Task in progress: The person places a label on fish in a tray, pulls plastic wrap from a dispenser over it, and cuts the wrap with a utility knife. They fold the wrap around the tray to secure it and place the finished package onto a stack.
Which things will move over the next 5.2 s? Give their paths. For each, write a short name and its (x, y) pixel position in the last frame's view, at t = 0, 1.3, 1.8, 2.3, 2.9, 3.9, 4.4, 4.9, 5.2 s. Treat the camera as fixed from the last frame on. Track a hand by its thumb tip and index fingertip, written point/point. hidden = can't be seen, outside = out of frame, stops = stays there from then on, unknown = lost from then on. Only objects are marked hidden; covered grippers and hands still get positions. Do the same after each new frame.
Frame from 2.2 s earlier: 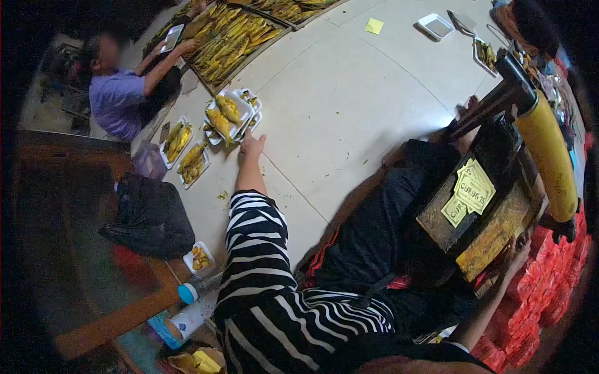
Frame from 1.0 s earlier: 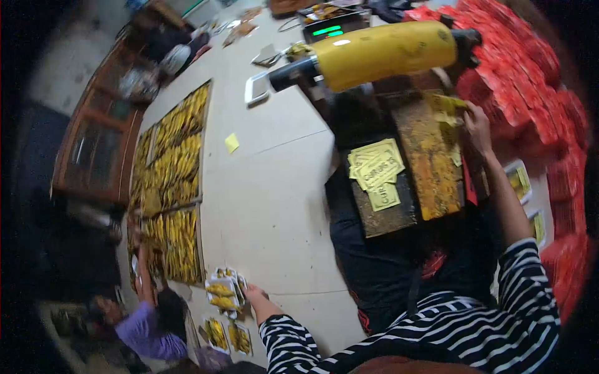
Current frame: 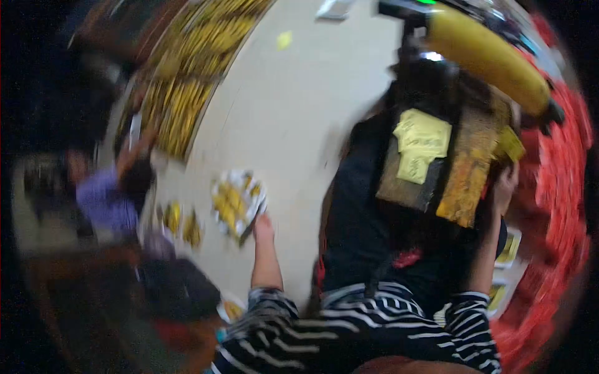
white foam tray with two fish: (230, 206) (434, 190) (457, 195) (457, 196) (457, 196) (457, 196) (457, 196) (457, 195) (451, 223)
stack of foam trays with fish: (238, 203) (257, 221) stops
yellow paper label: (509, 145) (491, 231) (466, 228) (463, 224) (456, 219) (456, 219) (456, 219) (455, 217) (449, 247)
yellow roll of plastic wrap: (489, 58) (489, 58) (489, 58) (489, 58) (489, 58) (489, 60) (505, 74) (497, 72) (497, 72)
left hand: (256, 216)/(260, 211) (398, 159)/(402, 169) (442, 185)/(441, 168) (441, 189)/(440, 172) (417, 149)/(416, 136) (449, 75)/(445, 74) (440, 190)/(436, 191) (430, 233)/(427, 248) (424, 252)/(426, 249)
right hand: (507, 164)/(508, 153) (510, 230)/(506, 223) (481, 229)/(491, 214) (478, 225)/(486, 213) (477, 218)/(487, 208) (534, 125)/(525, 126) (534, 210)/(522, 218) (478, 252)/(465, 253) (461, 258)/(452, 243)

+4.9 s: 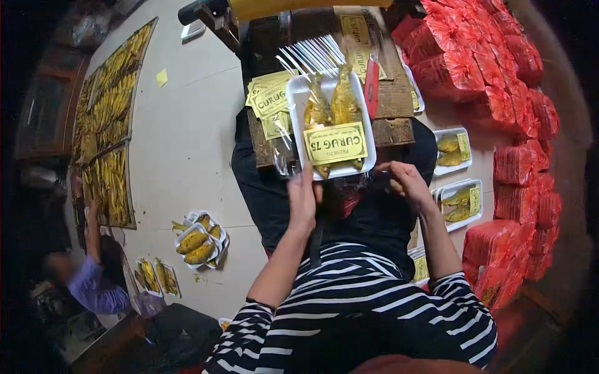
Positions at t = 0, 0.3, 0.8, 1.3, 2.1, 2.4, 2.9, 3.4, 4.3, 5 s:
white foam tray with two fish: (330, 122) (345, 152) (337, 165) (338, 160) (338, 129) (335, 129) (332, 139) (332, 133) (434, 190) (424, 264)
yellow paper label: (334, 144) (352, 176) (343, 191) (342, 182) hidden hidden hidden hidden hidden (440, 261)
red utility knife: (372, 87) (372, 87) (372, 87) (372, 87) (369, 70) (386, 69) (293, 90) (371, 101) (388, 128) (388, 128)
left hand: (315, 172)/(323, 188) (325, 193)/(328, 189) (316, 190)/(321, 182) (332, 180)/(314, 164) (303, 95)/(304, 90) (299, 105)/(300, 97) (283, 112)/(291, 109) (276, 123)/(282, 117) (459, 255)/(469, 218) (421, 196)/(421, 182)
right hand: (394, 164)/(380, 173) (377, 180)/(359, 170) (369, 190)/(351, 187) (368, 149)/(371, 128) (384, 79)/(379, 75) (395, 79)/(396, 67) (324, 96)/(297, 89) (384, 121)/(377, 104) (454, 204)/(449, 193) (444, 272)/(443, 272)

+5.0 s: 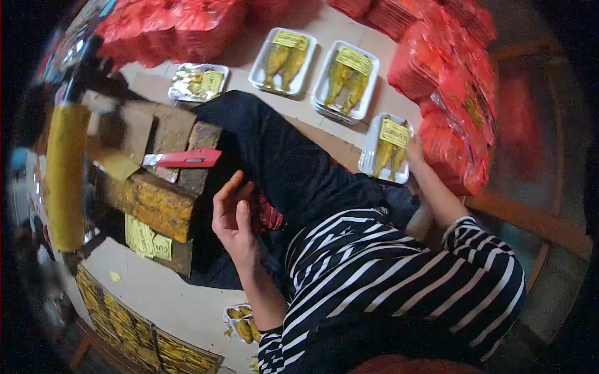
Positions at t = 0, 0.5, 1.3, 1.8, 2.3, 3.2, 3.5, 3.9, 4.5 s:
white foam tray with two fish: (388, 148) (380, 159) (345, 203) stops
white foam tray with two fish: (247, 329) (247, 329) (250, 329) (221, 329) (163, 240) (161, 219) (164, 214) stops
yellow paper label: hidden hidden (143, 140) (147, 138) (165, 146) (179, 226) (180, 231) stops
yellow paper label: hidden hidden hidden (144, 135) (144, 132) (149, 189) (156, 155) (116, 139) (146, 143)
left hand: (241, 199)/(235, 179) (198, 299)/(195, 295) (262, 318)/(259, 311) (244, 328)/(242, 330) (122, 241)/(125, 232) (164, 252)/(160, 245) (154, 252)/(153, 243) (111, 257)/(110, 251) (67, 232)/(66, 226)
right hand: (410, 136)/(410, 136) (150, 138)/(142, 125) (141, 136)/(136, 130) (152, 132)/(152, 124) (147, 130)/(144, 129) (142, 186)/(136, 178) (127, 158)/(116, 140) (109, 145)/(106, 134) (98, 137)/(96, 127)

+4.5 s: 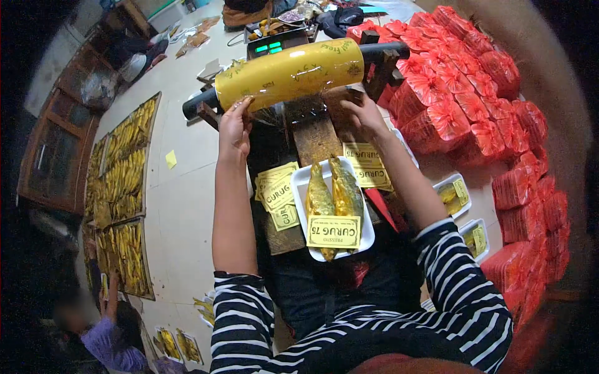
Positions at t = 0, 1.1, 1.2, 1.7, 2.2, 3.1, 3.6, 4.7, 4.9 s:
white foam tray with two fish: (333, 208) (333, 208) (333, 208) (333, 208) (333, 208) (345, 237) (341, 249) (326, 231) (334, 227)
yellow paper label: (333, 232) (333, 232) (333, 232) (333, 232) (333, 232) (350, 263) (344, 274) hidden hidden
yellow roll of plastic wrap: (289, 75) (292, 80) (290, 83) (293, 78) (296, 86) (293, 81) stops
left hand: (246, 100)/(249, 96) (271, 188)/(275, 181) (282, 216)/(285, 204) (281, 237)/(281, 193) (292, 287)/(294, 277) (333, 280)/(333, 274) (330, 274)/(332, 267) (302, 186)/(304, 191) (301, 203)/(301, 196)
right hand: (344, 104)/(346, 95) (412, 152)/(410, 163) (438, 176)/(436, 186) (378, 106)/(352, 112) (420, 193)/(410, 210) (372, 258)/(354, 254) (367, 272)/(353, 272) (377, 255)/(361, 255) (384, 219)/(381, 203)

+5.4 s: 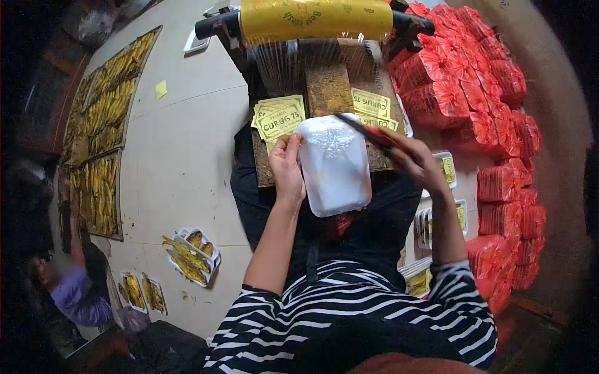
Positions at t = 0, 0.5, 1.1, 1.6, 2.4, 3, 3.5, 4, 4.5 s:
white foam tray with two fish: (334, 165) (333, 158) (337, 162) (416, 154) (420, 164) (403, 109) hidden hidden hidden
white foam tray with two long fish: (189, 260) (189, 260) (189, 260) (189, 260) (189, 260) (189, 260) (189, 260) (189, 258) (260, 163)
yellow paper label: hidden hidden hidden (422, 150) (423, 149) (402, 99) hidden hidden hidden
yellow paper label: (371, 103) (371, 103) (371, 103) (371, 103) (371, 103) (371, 103) (371, 103) (383, 91) (360, 120)
red utility knife: (373, 134) (416, 127) (376, 126) stops
left hand: (293, 136)/(299, 137) (281, 137)/(287, 139) (304, 136)/(292, 126) (457, 222)/(457, 169) (438, 236)/(448, 199) (357, 210)/(354, 191) (230, 241)/(219, 240) (199, 279)/(196, 277) (246, 210)/(244, 200)
right hand: (392, 152)/(381, 130) (423, 139)/(408, 120) (313, 121)/(309, 115) (443, 156)/(439, 142) (445, 168)/(439, 167) (417, 109)/(419, 103) (382, 95)/(375, 82) (390, 91)/(391, 82) (368, 111)/(360, 104)

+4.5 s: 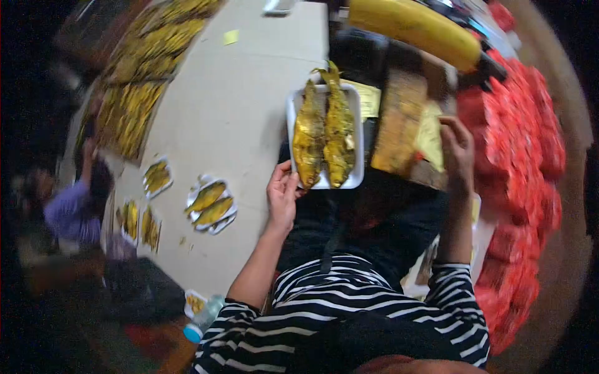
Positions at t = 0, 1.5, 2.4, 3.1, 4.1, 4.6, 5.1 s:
white foam tray with two long fish: (325, 136) (400, 153) (400, 153) (395, 155) (383, 181) (422, 141) (389, 164)
yellow paper label: (431, 133) (402, 171) (402, 171) (399, 175) (383, 202) hidden hidden
yellow roll of plastic wrap: (414, 30) (426, 26) (446, 34) (448, 41) stops
left hand: (294, 175)/(293, 165) (375, 17)/(383, 21) (374, 53)/(377, 65) (364, 181)/(367, 191) (370, 200)/(365, 194) (429, 110)/(414, 125) (382, 122)/(379, 118)
right hand: (440, 128)/(435, 119) (461, 78)/(457, 71) (488, 92)/(472, 89) (430, 207)/(417, 198) (391, 216)/(402, 201) (447, 179)/(457, 157) (436, 149)/(441, 141)

